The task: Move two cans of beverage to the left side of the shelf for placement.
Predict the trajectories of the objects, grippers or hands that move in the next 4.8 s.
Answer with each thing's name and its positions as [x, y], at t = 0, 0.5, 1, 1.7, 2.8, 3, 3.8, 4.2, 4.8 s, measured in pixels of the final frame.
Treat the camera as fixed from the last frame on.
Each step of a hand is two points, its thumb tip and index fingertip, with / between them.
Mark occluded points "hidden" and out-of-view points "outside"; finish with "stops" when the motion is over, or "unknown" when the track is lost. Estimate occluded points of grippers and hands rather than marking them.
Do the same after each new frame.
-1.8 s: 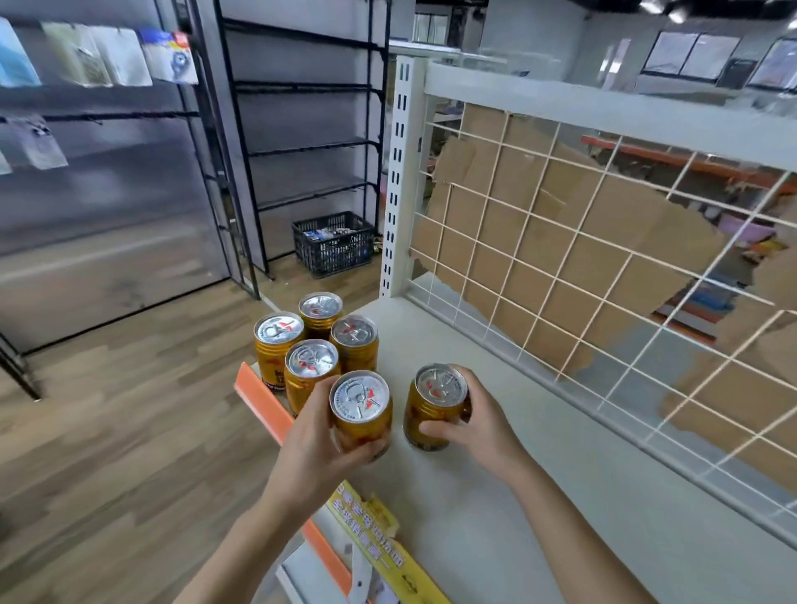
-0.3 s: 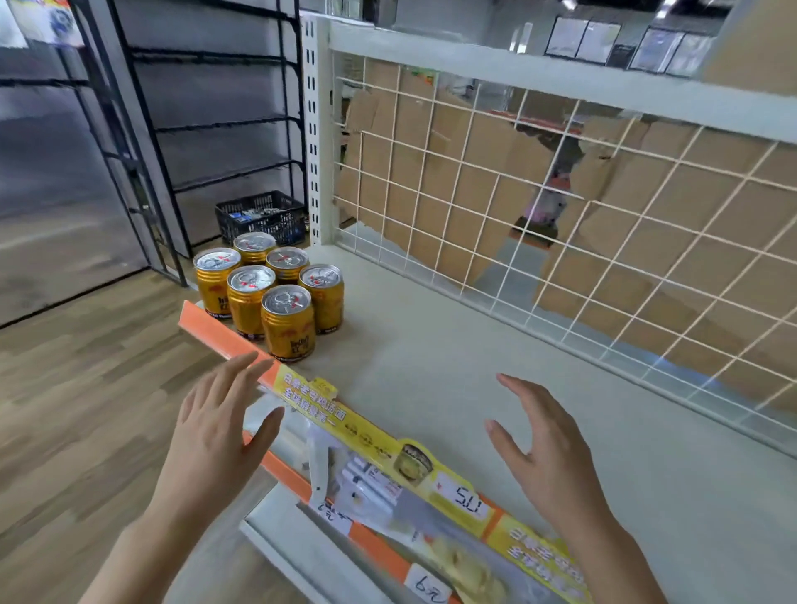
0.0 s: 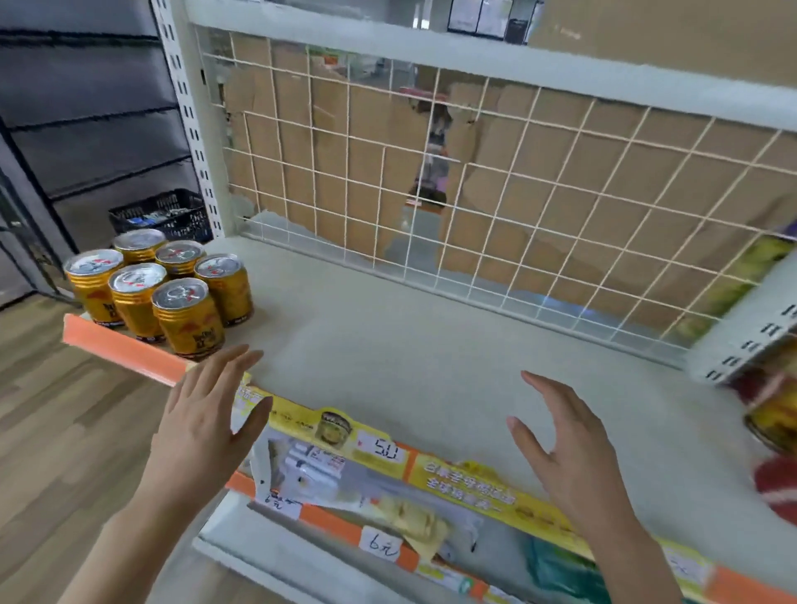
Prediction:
gold beverage can: hidden outside outside outside outside [659, 551] [263, 353] [259, 329] [251, 329]
gold beverage can: hidden outside outside outside outside outside [471, 358] [362, 326] [293, 306]
left hand: [270, 395]/[261, 357] [533, 423]/[511, 376] outside outside outside outside/[669, 524] [298, 371]/[242, 310] [277, 341]/[245, 288] [268, 335]/[243, 303]
right hand: [509, 416]/[516, 375] outside outside outside outside outside [446, 389]/[469, 328] [341, 343]/[356, 300] [279, 322]/[287, 275]

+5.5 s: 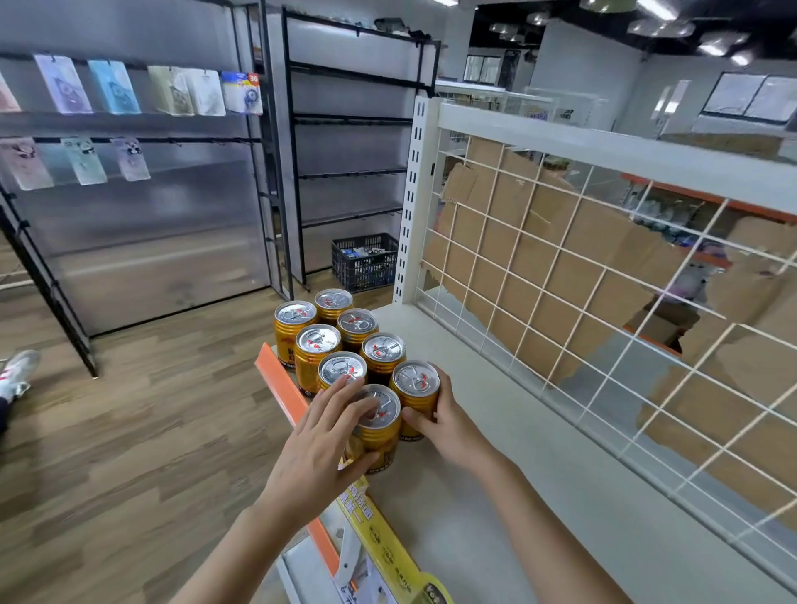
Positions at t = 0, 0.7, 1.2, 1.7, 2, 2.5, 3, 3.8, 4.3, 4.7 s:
left hand: [378, 451]/[376, 398] [367, 515]/[371, 445] outside unknown
right hand: [395, 412]/[417, 362] outside/[648, 563] unknown

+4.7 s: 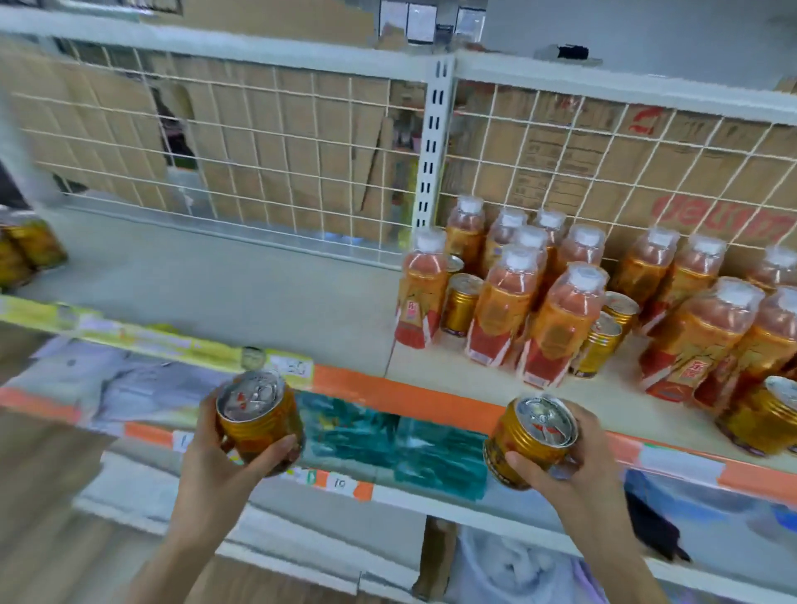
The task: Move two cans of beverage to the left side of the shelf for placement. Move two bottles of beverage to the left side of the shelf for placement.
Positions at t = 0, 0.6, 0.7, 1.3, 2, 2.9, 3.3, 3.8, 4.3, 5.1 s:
gold beverage can: [260, 421] outside outside outside [49, 256] [58, 267] [31, 258] stops
gold beverage can: [530, 441] [302, 351] [273, 327] [164, 253] [108, 249] [83, 239] [73, 240] stops
left hand: [308, 448]/[259, 391] [0, 469]/outside outside [5, 324]/outside [55, 269]/[23, 217] [43, 284]/[42, 250] [9, 243]/[28, 240] [78, 272]/[108, 266] [226, 318]/[247, 306] [391, 283]/[415, 262]
right hand: [495, 463]/[542, 408] [286, 383]/[298, 325] [261, 357]/[267, 303] [147, 275]/[160, 230] [85, 263]/[109, 232] [76, 249]/[101, 214] [84, 245]/[94, 221] [225, 304]/[237, 271] [380, 427]/[423, 403] [483, 328]/[524, 302]

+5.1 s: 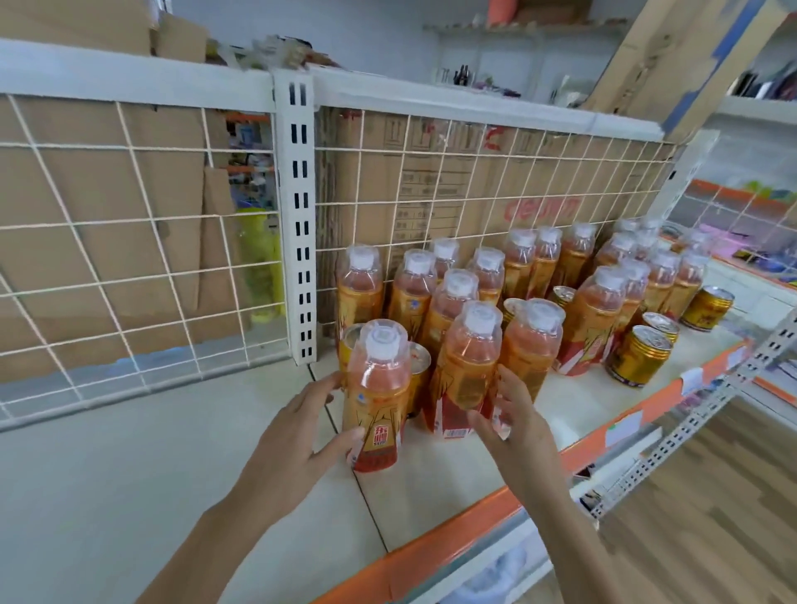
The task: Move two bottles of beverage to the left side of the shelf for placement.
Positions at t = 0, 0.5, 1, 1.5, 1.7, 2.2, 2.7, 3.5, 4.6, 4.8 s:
orange tea bottle with white cap: [376, 396] [377, 393] [319, 452] [14, 598] outside outside outside outside stops
orange tea bottle with white cap: [464, 370] [465, 369] [419, 416] [218, 469] [52, 523] outside outside outside stops
left hand: [367, 435]/[350, 370] [411, 432]/[368, 376] [363, 489]/[308, 426] outside/[12, 565] outside outside unknown
right hand: [466, 412]/[492, 362] [436, 397]/[482, 348] [404, 466]/[420, 384] [206, 526]/[228, 422] [47, 590]/[78, 473] outside outside outside outside/[624, 552] [649, 577]/[656, 494]

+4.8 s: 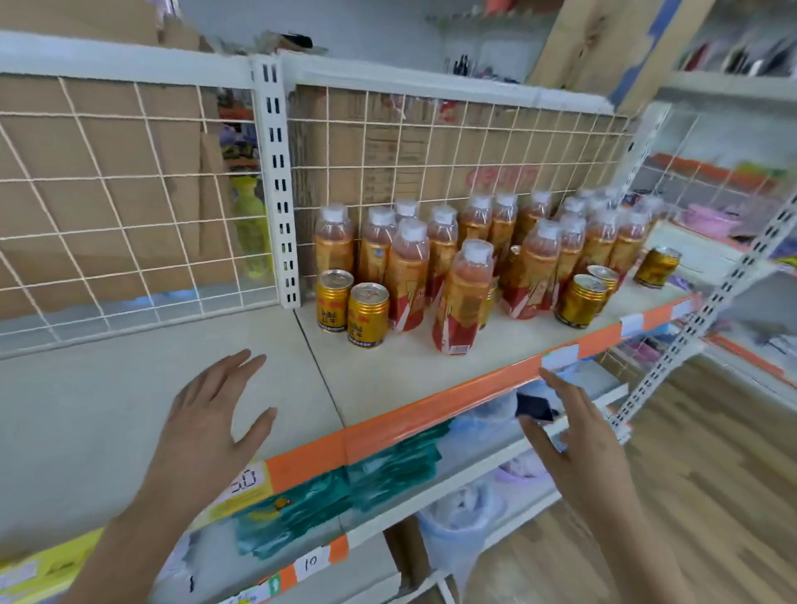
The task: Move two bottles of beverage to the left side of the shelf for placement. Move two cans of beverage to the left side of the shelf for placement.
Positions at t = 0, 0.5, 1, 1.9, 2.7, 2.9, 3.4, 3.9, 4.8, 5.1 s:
orange tea bottle with white cap: [407, 275] [407, 275] [409, 273] [385, 316] [69, 420] outside outside outside outside outside
orange tea bottle with white cap: [464, 298] [464, 298] [461, 298] [474, 299] [300, 341] [214, 359] outside outside outside outside
left hand: [273, 406]/[264, 362] [358, 316]/[350, 286] [430, 270]/[396, 221] [409, 312]/[381, 265] [115, 413]/outside outside outside outside outside outside
right hand: [522, 417]/[538, 368] [514, 351]/[529, 317] [452, 298]/[465, 254] [474, 303]/[474, 261] [275, 353]/[295, 297] [184, 371]/[205, 309] outside outside [96, 397]/[91, 343] [249, 373]/[247, 337]

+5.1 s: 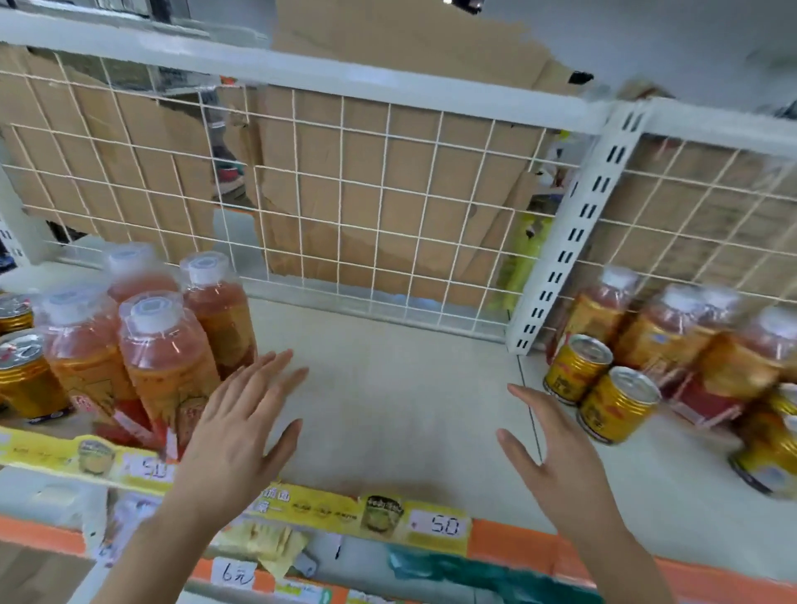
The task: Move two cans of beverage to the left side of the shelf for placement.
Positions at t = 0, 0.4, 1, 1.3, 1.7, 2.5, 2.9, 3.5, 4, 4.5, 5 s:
gold beverage can: [577, 369] [577, 369] [579, 366] [578, 367] [558, 396] outside outside outside outside outside outside
gold beverage can: [618, 405] [618, 405] [618, 404] [616, 405] [640, 430] [540, 517] outside outside outside outside [16, 263]
left hand: [303, 407]/[303, 371] [442, 371]/[434, 351] [584, 377]/[583, 329] [598, 386]/[579, 338] [575, 411]/[562, 362] outside/[206, 553] outside outside outside outside outside
right hand: [498, 427]/[501, 385] [640, 457]/[655, 416] [612, 412]/[638, 353] [598, 417]/[621, 372] [623, 445]/[647, 395] [512, 561]/[552, 480] outside/[287, 602] outside outside outside outside/[18, 233]

